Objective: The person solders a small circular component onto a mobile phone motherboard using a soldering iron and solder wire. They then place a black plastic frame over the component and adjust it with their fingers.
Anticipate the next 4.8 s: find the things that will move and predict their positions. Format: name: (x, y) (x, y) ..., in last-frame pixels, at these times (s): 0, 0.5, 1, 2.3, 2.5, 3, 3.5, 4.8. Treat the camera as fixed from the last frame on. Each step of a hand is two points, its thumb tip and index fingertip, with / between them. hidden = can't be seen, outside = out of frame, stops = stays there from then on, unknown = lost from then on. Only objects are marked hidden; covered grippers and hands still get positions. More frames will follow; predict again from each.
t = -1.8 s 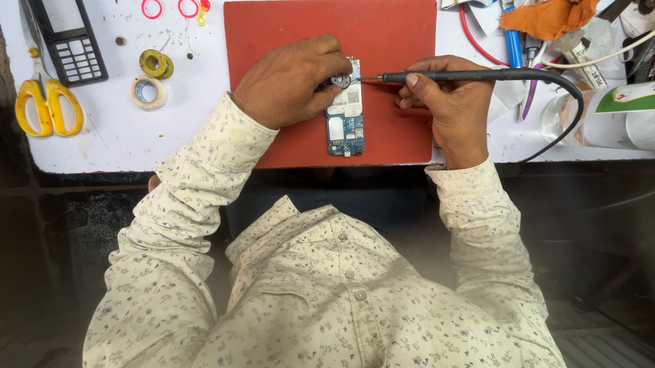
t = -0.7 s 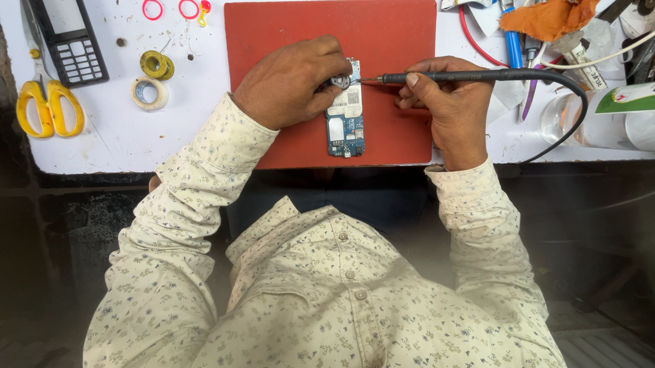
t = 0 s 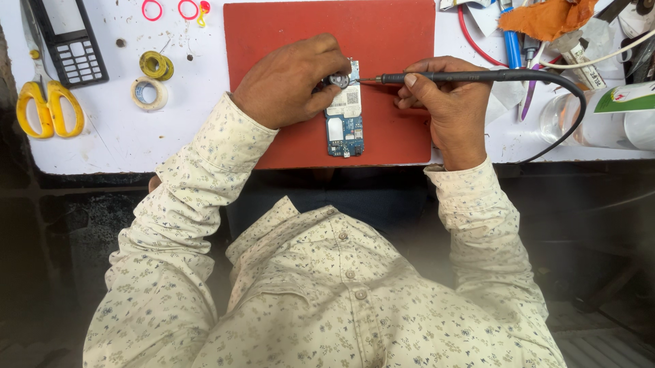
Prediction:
left hand: (339, 88)/(342, 72) (341, 88)/(341, 73) (336, 91)/(342, 74) (344, 76)/(333, 72) (344, 77)/(333, 69) (343, 79)/(334, 65) (344, 75)/(335, 63) (343, 72)/(338, 60)

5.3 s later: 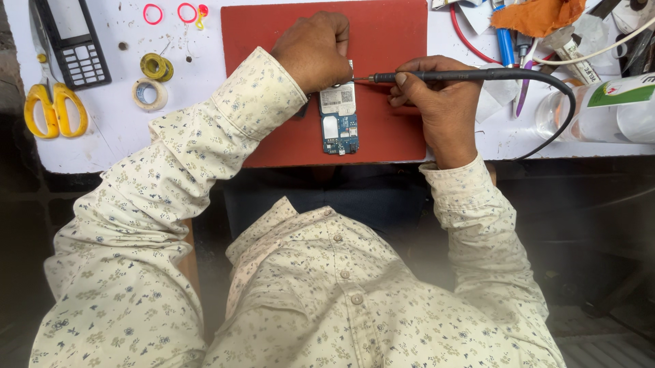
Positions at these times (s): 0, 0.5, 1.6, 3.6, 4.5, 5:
left hand: (338, 74)/(333, 60) (340, 74)/(334, 60) (338, 73)/(333, 61) (341, 73)/(331, 59) (329, 94)/(329, 61) (337, 92)/(333, 72)
right hand: (402, 75)/(400, 71) (401, 75)/(401, 70) (398, 80)/(399, 76) (404, 75)/(405, 71) (408, 74)/(408, 71) (415, 73)/(415, 70)

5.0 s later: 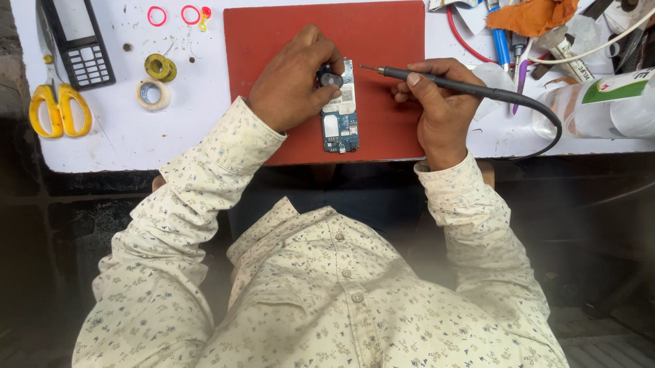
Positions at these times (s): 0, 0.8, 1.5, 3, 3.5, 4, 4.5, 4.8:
black soldering iron: (443, 83) (387, 75) (392, 75) (395, 73) (390, 73) (434, 72) (432, 107) (426, 105)
left hand: (337, 92)/(333, 72) (343, 87)/(337, 75) (346, 84)/(340, 75) (346, 82)/(341, 74) (346, 83)/(339, 74) (347, 77)/(345, 65) (344, 71)/(338, 67) (342, 66)/(333, 66)
right hand: (414, 72)/(414, 70) (362, 80)/(364, 64) (368, 75)/(376, 62) (363, 74)/(376, 63) (367, 75)/(373, 65) (423, 62)/(417, 47) (411, 97)/(412, 85) (402, 95)/(402, 83)

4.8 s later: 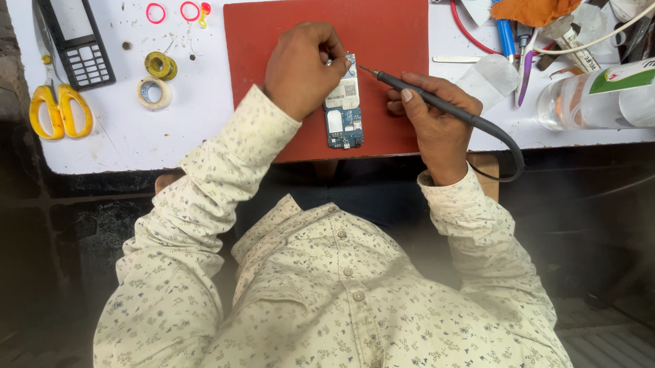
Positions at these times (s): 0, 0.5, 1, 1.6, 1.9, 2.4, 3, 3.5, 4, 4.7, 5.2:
left hand: (344, 61)/(335, 60) (340, 58)/(330, 57) (339, 59)/(333, 58) (345, 60)/(332, 53) (344, 59)/(333, 55) (335, 77)/(334, 58) (337, 71)/(337, 64) (333, 65)/(334, 65) (332, 65)/(333, 67) (340, 70)/(330, 65) (338, 68)/(326, 59)

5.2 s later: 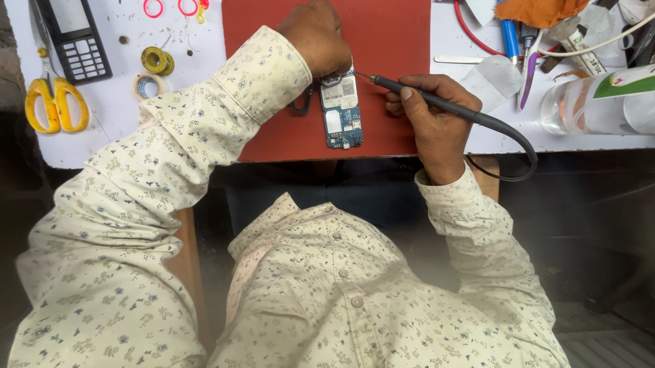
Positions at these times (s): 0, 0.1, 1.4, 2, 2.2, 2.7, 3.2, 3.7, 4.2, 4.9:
left hand: (338, 67)/(327, 57) (338, 66)/(328, 57) (334, 88)/(339, 73) stops

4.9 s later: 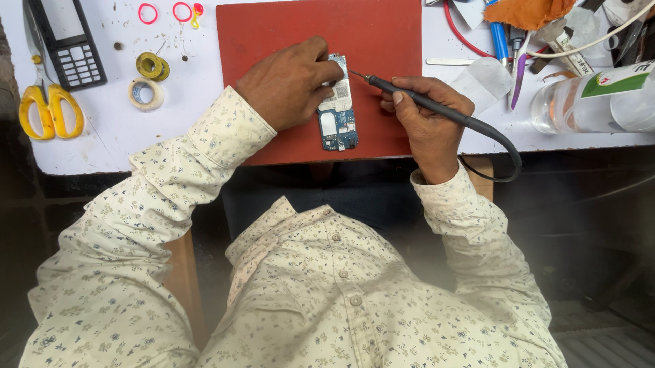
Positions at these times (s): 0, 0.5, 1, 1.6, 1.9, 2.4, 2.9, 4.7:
black soldering iron: (421, 100) (421, 100) (421, 101) (421, 102) (422, 102) (423, 102) (463, 129) hidden
left hand: (330, 94)/(335, 78) (328, 89)/(315, 74) (324, 91)/(314, 72) (327, 78)/(320, 60) (332, 79)/(323, 57) (332, 78)/(325, 61) (311, 68)/(303, 48) (266, 151)/(262, 149)
right hand: (396, 90)/(396, 82) (396, 90)/(396, 81) (395, 91)/(395, 81) (395, 91)/(395, 81) (395, 91)/(396, 82) (397, 91)/(397, 83) (450, 124)/(451, 111) unknown

